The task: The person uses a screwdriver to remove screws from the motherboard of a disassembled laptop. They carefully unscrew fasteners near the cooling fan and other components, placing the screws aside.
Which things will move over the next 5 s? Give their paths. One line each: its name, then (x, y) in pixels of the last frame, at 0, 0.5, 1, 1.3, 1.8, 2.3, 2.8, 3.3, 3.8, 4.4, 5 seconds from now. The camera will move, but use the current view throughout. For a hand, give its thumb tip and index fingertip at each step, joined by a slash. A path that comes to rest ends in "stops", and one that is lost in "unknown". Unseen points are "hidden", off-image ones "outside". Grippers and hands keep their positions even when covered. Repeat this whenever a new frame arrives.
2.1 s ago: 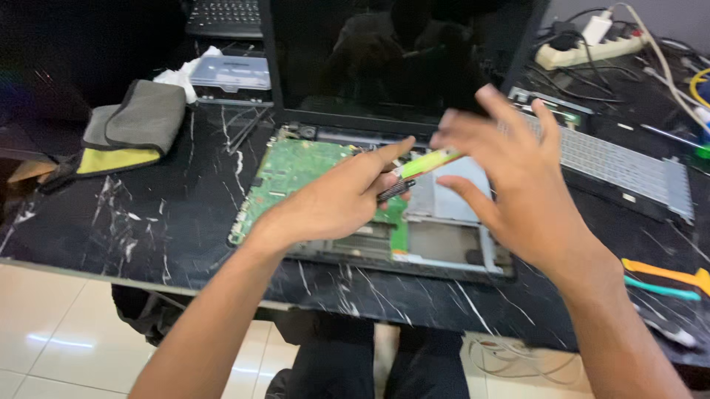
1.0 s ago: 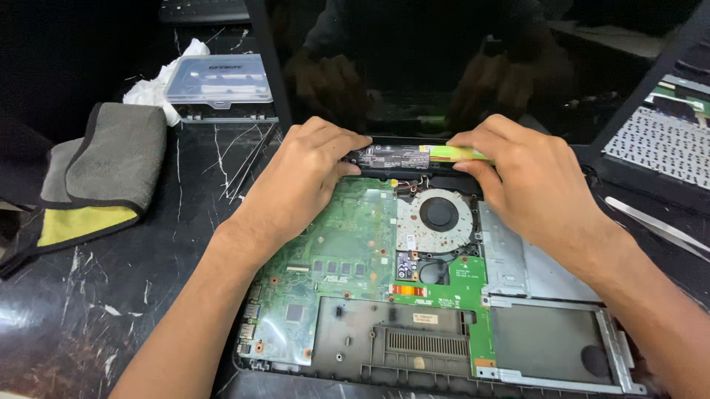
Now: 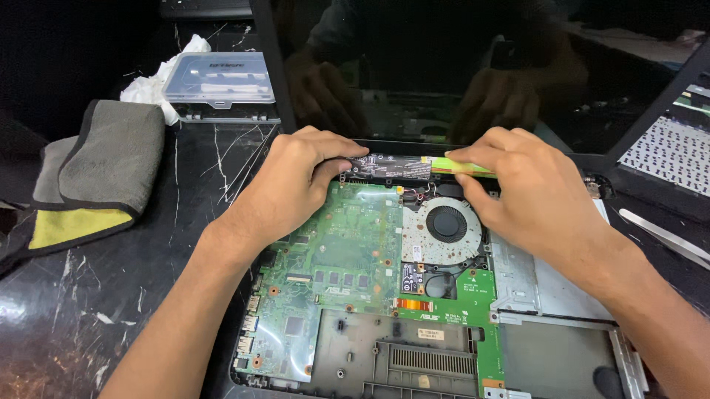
black and white precision screwdriver: hidden hidden hidden hidden hidden hidden hidden hidden hidden outside (685, 287)
left hand: (341, 165)/(367, 150) (330, 167)/(366, 155) (348, 165)/(367, 151) (347, 162)/(370, 151) (346, 158)/(368, 150) (350, 164)/(368, 154) (347, 164)/(367, 154) (342, 166)/(368, 158) (355, 171)/(369, 157) (348, 169)/(367, 151) (341, 162)/(364, 146)
right hand: (463, 177)/(453, 155) (472, 174)/(449, 161) (440, 187)/(433, 173) (412, 236)/(477, 267) (383, 238)/(403, 190) (399, 239)/(408, 192) (407, 230)/(410, 189) (460, 190)/(455, 161) (578, 236)/(578, 211) outside outside/(691, 282)

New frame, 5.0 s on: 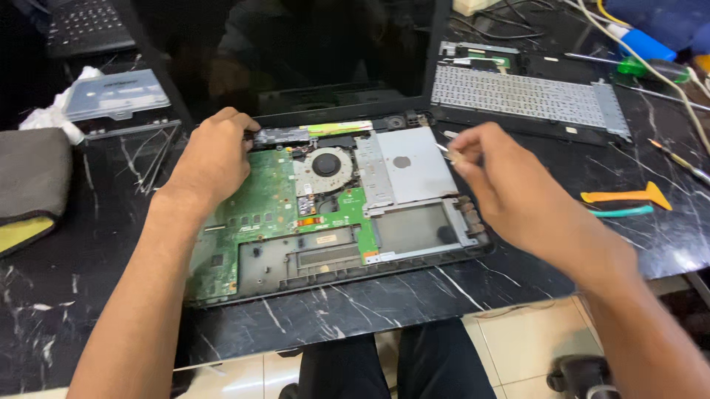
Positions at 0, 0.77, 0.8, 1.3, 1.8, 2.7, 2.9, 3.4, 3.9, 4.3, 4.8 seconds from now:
black and white precision screwdriver: (464, 162) (321, 105) (320, 102) (306, 95) (299, 104) (275, 109) (274, 108) (269, 107) (271, 108) stops
left hand: (238, 147)/(255, 132) (241, 151)/(255, 135) (241, 152)/(255, 135) (238, 152)/(254, 136) (238, 152)/(254, 136) (234, 152)/(253, 135) (236, 150)/(252, 134) (262, 161)/(253, 131) (270, 169)/(254, 130) stops
right hand: (460, 163)/(455, 152) (311, 118)/(322, 93) (306, 112)/(323, 83) (294, 90)/(311, 68) (288, 97)/(306, 77) (264, 112)/(276, 110) (290, 104)/(267, 98) (278, 102)/(256, 100) (278, 106)/(260, 104) (248, 119)/(270, 88) (274, 122)/(268, 94)

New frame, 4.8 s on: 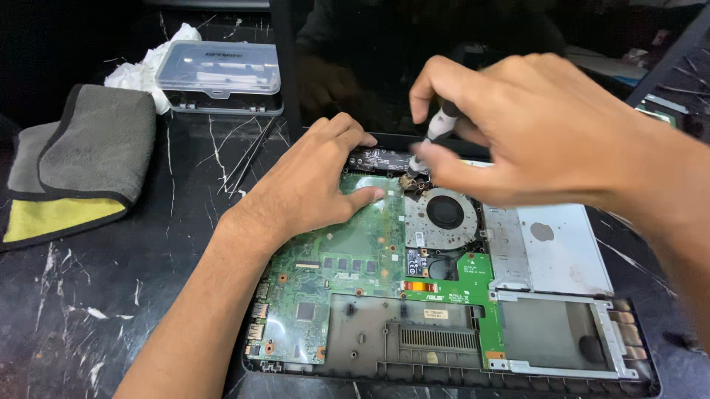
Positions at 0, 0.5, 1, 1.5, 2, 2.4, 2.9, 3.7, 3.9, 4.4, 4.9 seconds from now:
black and white precision screwdriver: (435, 135) (436, 143) (522, 128) (525, 132) (523, 154) (538, 180) (496, 191) (486, 140) (491, 141) (513, 247) (500, 201)
left hand: (381, 197)/(374, 141) (384, 198)/(382, 135) (405, 185)/(406, 166) (403, 155)/(403, 156) (423, 156)/(412, 158) (407, 162)/(407, 161) (397, 223)/(388, 183) (403, 256)/(375, 197) (406, 281)/(364, 227) (400, 244)/(376, 217) (384, 259)/(359, 193)
right hand: (427, 157)/(425, 117) (466, 171)/(436, 128) (527, 112)/(564, 96) (539, 126)/(579, 111) (534, 148)/(580, 142) (550, 185)/(592, 176) (493, 202)/(517, 187) (484, 149)/(492, 129) (487, 152)/(491, 136) (528, 247)/(511, 230) (500, 204)/(515, 189)

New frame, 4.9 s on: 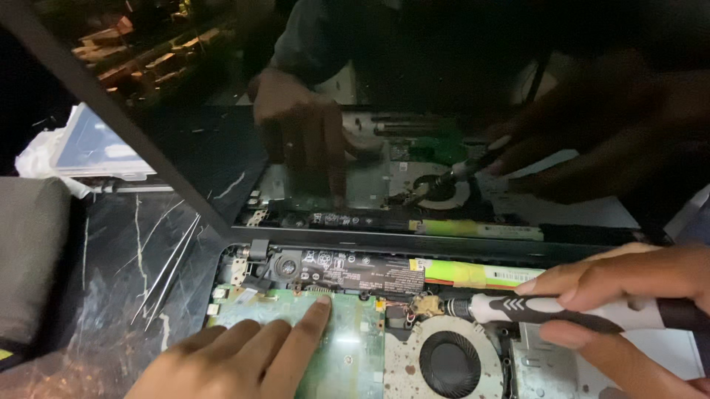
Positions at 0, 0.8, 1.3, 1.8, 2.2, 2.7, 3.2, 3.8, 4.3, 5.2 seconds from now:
black and white precision screwdriver: (538, 310) (564, 316) (544, 341) (526, 329) (499, 312) (537, 289) (589, 323) outside outside outside
left hand: outside/(324, 297) outside/(352, 300) outside/(389, 317) (326, 314)/(331, 280) (317, 295)/(325, 251) (294, 306)/(328, 251) (344, 359)/(356, 352) outside outside (300, 280)/(323, 252)
right hand: (538, 311)/(564, 296) (594, 308)/(580, 298) (596, 364)/(551, 330) unknown

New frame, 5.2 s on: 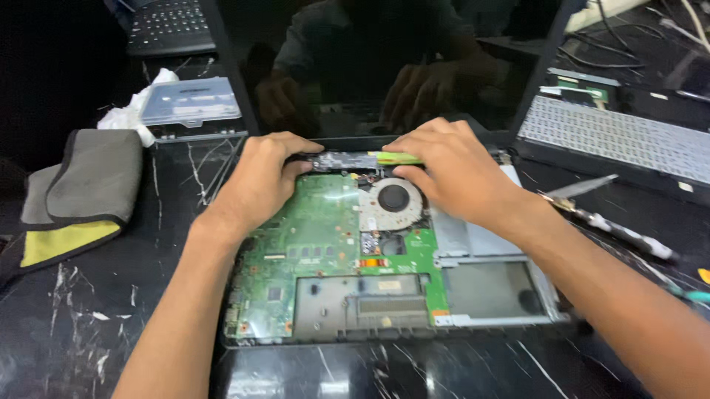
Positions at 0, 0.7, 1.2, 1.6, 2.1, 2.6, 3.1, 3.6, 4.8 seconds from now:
left hand: (309, 162)/(321, 147) (308, 167)/(322, 148) (305, 165)/(323, 145) (307, 165)/(321, 145) (305, 167)/(321, 151) (309, 165)/(325, 151) (308, 166)/(323, 151) (305, 163)/(326, 154) (323, 190)/(338, 168)
right hand: (398, 172)/(390, 154) (362, 195)/(370, 204) (342, 215)/(357, 178) (359, 206)/(356, 179) (367, 205)/(359, 182) (361, 209)/(358, 181) (363, 207)/(356, 181) (368, 203)/(355, 182) (437, 179)/(424, 160)

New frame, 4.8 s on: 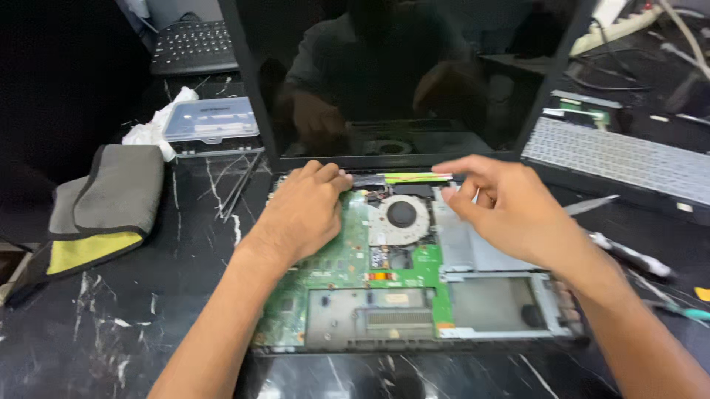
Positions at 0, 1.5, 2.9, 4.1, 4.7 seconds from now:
black and white precision screwdriver: (623, 253) (582, 220) (441, 233) (449, 242) (445, 243)
left hand: (335, 205)/(349, 184) (536, 218)/(538, 208) (355, 220)/(376, 217) (365, 220)/(370, 212) (373, 228)/(379, 214)
right hand: (445, 197)/(432, 179) (605, 232)/(595, 217) (452, 247)/(444, 229) (470, 260)/(459, 239) (455, 262)/(449, 235)

